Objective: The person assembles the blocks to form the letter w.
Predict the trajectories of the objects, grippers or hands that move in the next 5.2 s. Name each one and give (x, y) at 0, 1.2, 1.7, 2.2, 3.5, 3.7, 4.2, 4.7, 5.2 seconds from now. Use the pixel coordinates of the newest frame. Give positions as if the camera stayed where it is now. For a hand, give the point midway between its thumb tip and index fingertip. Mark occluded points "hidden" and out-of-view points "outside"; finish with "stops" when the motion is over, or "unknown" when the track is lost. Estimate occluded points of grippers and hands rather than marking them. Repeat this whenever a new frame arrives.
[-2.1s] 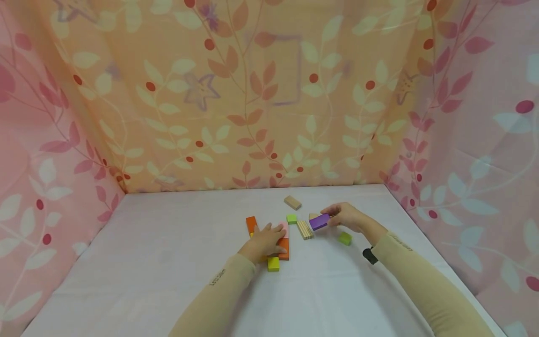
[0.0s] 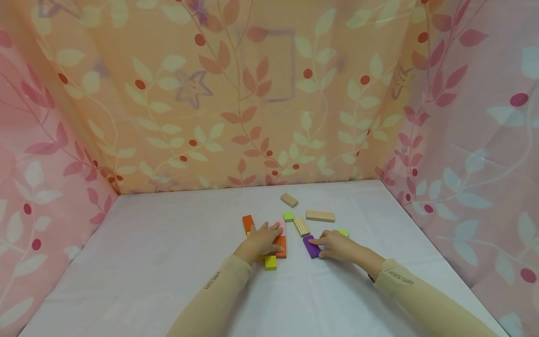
lime green square block: (344, 233) (344, 233) hidden hidden (341, 242) (338, 245) (329, 256) stops
right hand: (314, 251) (312, 247) (307, 234) (306, 233) (339, 246) (336, 249) (327, 260) (325, 259) (325, 244)

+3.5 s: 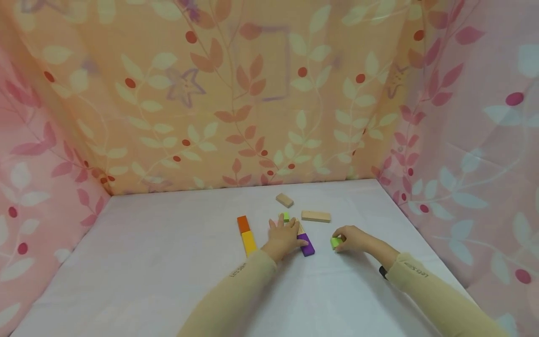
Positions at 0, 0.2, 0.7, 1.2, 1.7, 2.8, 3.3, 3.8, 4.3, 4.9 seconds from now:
lime green square block: (336, 242) (333, 246) (324, 257) stops
long plain wooden block: (316, 216) (316, 216) (316, 216) (316, 216) (316, 216) (314, 216) (319, 216) (328, 211) (330, 231) (329, 235)
right hand: (334, 247) (332, 250) (322, 261) (320, 260) (321, 245) (307, 216) (324, 220) (331, 208) (327, 222) (327, 230)

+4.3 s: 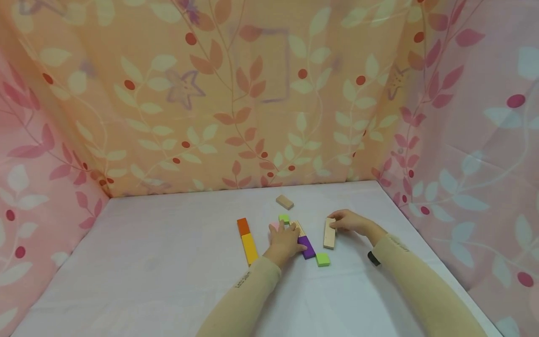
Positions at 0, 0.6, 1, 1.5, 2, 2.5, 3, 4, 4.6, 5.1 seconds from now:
short plain wooden block: (285, 202) (285, 202) (285, 202) (285, 202) (285, 202) (285, 203) (289, 202) (295, 204) (310, 204) (328, 215)
right hand: (328, 224) (328, 232) (328, 235) (328, 236) (312, 212) (288, 203) (293, 207) (294, 207) (310, 205) (329, 213)

